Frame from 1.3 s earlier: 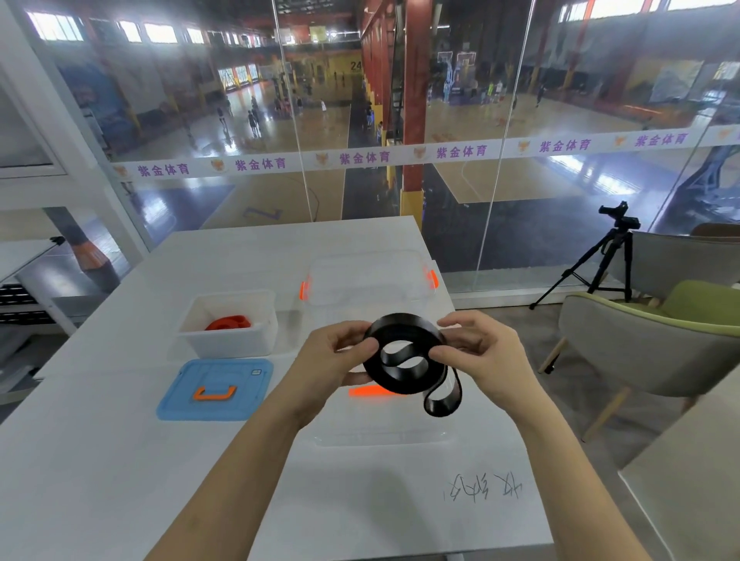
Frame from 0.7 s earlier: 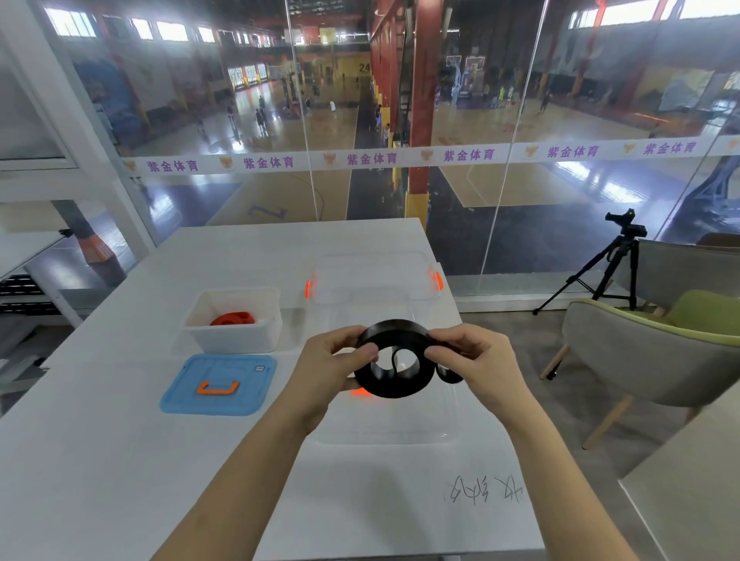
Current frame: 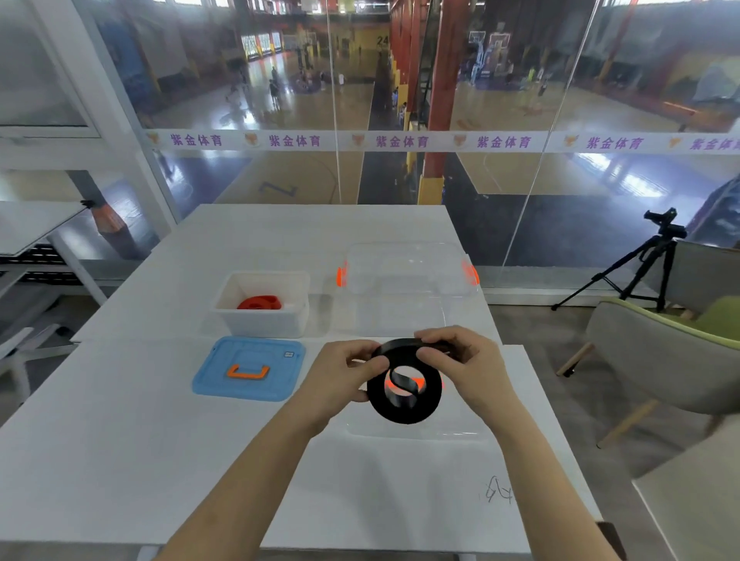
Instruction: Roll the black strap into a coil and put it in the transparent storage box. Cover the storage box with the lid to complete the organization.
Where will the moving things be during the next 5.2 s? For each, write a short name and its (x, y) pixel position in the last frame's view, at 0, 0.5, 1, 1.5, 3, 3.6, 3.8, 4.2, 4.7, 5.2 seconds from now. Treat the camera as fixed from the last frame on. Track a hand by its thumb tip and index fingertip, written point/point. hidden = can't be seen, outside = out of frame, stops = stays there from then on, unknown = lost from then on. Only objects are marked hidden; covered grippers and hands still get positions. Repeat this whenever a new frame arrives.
black coiled strap: (405, 381) (364, 348) (373, 307) (386, 268) (371, 298) stops
clear lid with orange handle: (412, 391) (412, 391) (412, 391) (412, 391) (412, 391) (412, 391) (412, 391) (412, 393) (413, 370) (408, 284)
left hand: (383, 359)/(395, 357) (330, 325)/(339, 324) (349, 285)/(355, 286) (374, 259)/(352, 248) (380, 293)/(345, 260) (360, 324)/(353, 306) (365, 371)/(351, 352) (377, 387)/(350, 372) (366, 360)/(339, 341) (358, 275)/(343, 265)
right hand: (422, 354)/(424, 343) (381, 333)/(384, 314) (384, 299)/(387, 283) (395, 258)/(396, 254) (375, 290)/(384, 285) (425, 304)/(419, 297) (452, 365)/(452, 351) (447, 396)/(463, 383) (459, 377)/(473, 363) (460, 289)/(462, 282)

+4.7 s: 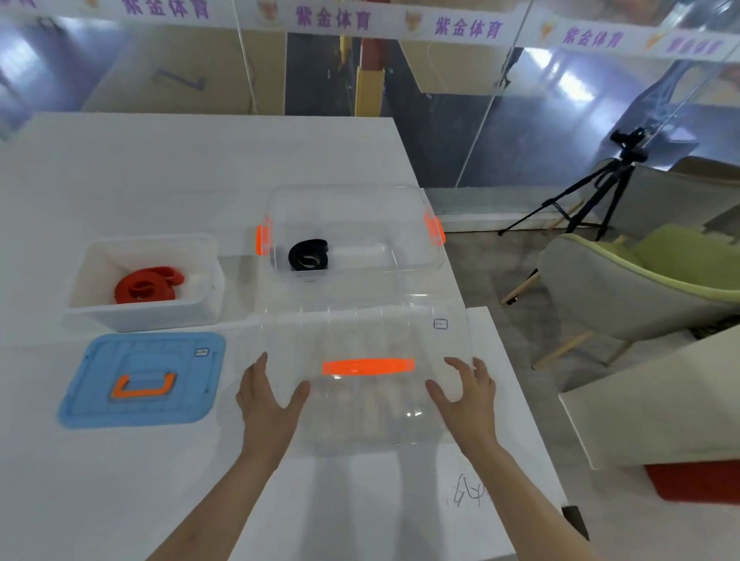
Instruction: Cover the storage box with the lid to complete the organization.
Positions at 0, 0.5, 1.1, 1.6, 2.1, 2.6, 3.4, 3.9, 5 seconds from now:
clear lid with orange handle: (368, 372) (355, 257) (353, 232) stops
blue lid with orange handle: (145, 378) (145, 378) (145, 378) (145, 378) (145, 378) (145, 378) (129, 379) (105, 310) (134, 271)
left hand: (305, 381)/(263, 354) (283, 253)/(258, 236) (287, 242)/(271, 218) (319, 254)/(273, 222) (265, 294)/(249, 268) (110, 402)/(100, 373) (75, 404)/(63, 377) (59, 345)/(33, 311) (101, 304)/(79, 270)
right hand: (427, 384)/(443, 361) (425, 263)/(428, 251) (411, 234)/(416, 223) (405, 238)/(411, 220) (329, 278)/(331, 264) (193, 382)/(200, 358) (151, 408)/(186, 376) (128, 339)/(163, 312) (154, 288)/(180, 268)

